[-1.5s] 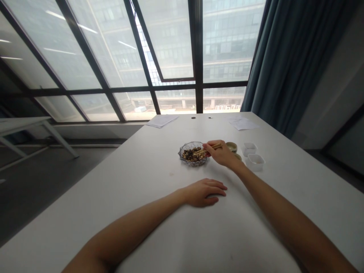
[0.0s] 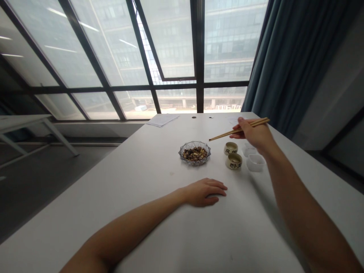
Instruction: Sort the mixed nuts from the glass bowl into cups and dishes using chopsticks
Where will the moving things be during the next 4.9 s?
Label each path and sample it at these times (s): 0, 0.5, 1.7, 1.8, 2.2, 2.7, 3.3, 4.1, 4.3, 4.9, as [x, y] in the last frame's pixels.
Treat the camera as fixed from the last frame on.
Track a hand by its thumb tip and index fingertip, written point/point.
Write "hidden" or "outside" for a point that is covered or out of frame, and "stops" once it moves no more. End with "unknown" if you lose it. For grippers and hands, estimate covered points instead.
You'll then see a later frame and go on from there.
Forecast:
pair of wooden chopsticks: [239, 130] [259, 135] [233, 131] [224, 134] [203, 151] [202, 151] [204, 151] [237, 129] [259, 127] [256, 136]
small dark nut: [210, 140] [235, 154] hidden hidden hidden hidden hidden hidden hidden hidden
small dark nut: hidden hidden hidden hidden hidden hidden hidden [208, 137] [225, 140] [237, 154]
right hand: [236, 117]/[234, 127] [251, 126]/[252, 134] [227, 121]/[225, 130] [220, 126]/[218, 135] [201, 146]/[201, 153] [201, 147]/[200, 151] [202, 146]/[201, 153] [233, 119]/[231, 127] [253, 118]/[251, 123] [244, 128]/[248, 135]

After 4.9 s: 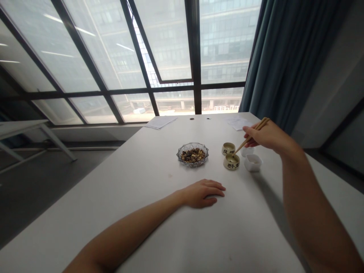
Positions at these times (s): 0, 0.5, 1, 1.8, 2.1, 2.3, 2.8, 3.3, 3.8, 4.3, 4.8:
pair of wooden chopsticks: [251, 136] [250, 137] [252, 139] [216, 139] [208, 149] [207, 150] [208, 150] [205, 152] [215, 140] [271, 127] [271, 136]
pale nut: hidden hidden hidden hidden hidden hidden hidden hidden [198, 144] [242, 141] [256, 154]
right hand: [240, 128]/[244, 135] [237, 132]/[242, 135] [239, 135]/[246, 137] [213, 132]/[212, 140] [204, 142]/[206, 150] [203, 144]/[206, 152] [204, 144]/[206, 151] [201, 147]/[203, 153] [211, 134]/[212, 142] [260, 120]/[262, 125] [260, 128]/[266, 132]

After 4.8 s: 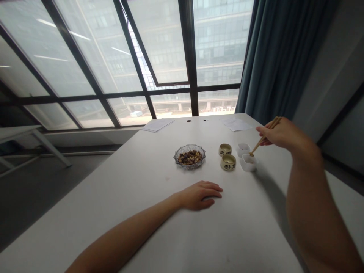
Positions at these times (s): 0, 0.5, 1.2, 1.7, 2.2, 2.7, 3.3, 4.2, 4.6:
pair of wooden chopsticks: [265, 136] [245, 138] [217, 140] [203, 154] [203, 153] [204, 152] [206, 152] [235, 126] [259, 122]
small tan nut: hidden hidden hidden hidden hidden hidden hidden [204, 128] [225, 126]

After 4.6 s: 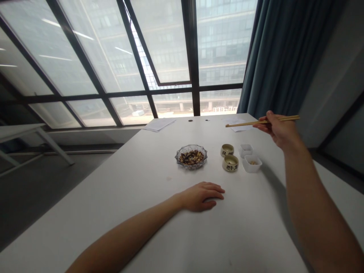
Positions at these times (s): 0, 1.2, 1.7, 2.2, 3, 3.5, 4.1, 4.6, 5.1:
pair of wooden chopsticks: [263, 122] [237, 130] [209, 148] [208, 151] [205, 154] [204, 155] [228, 134] [264, 132] [262, 130]
small brown nut: hidden hidden hidden hidden hidden hidden [211, 137] [246, 144] hidden
right hand: [267, 114]/[264, 118] [234, 118]/[233, 127] [206, 142]/[207, 150] [207, 144]/[207, 151] [203, 149]/[203, 154] [201, 151]/[204, 158] [222, 127]/[224, 135] [259, 124]/[261, 128] [257, 122]/[258, 126]

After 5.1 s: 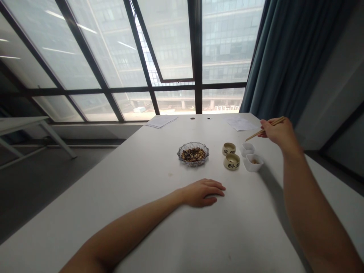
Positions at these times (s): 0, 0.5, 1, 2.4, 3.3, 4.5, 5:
pair of wooden chopsticks: [265, 130] [233, 130] [207, 148] [208, 150] [247, 128] [253, 143] [251, 127]
right hand: [260, 122]/[261, 126] [230, 121]/[228, 129] [206, 142]/[206, 150] [204, 144]/[205, 150] [246, 116]/[243, 124] [247, 146]/[248, 145] [247, 118]/[245, 125]

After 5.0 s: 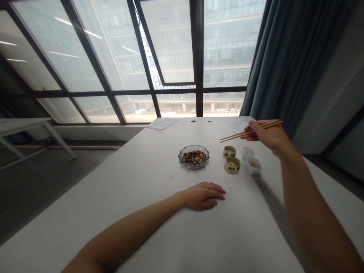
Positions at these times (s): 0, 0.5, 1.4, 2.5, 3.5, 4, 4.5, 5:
pair of wooden chopsticks: [251, 131] [208, 150] [220, 141] [258, 129] [206, 154] [207, 154] [234, 134] [254, 141]
small dark nut: hidden hidden hidden hidden hidden hidden [206, 138] [235, 158]
right hand: [247, 122]/[245, 129] [207, 144]/[207, 151] [218, 131]/[218, 140] [258, 118]/[256, 126] [203, 148]/[204, 154] [205, 145]/[205, 153] [233, 122]/[231, 131] [243, 131]/[248, 139]

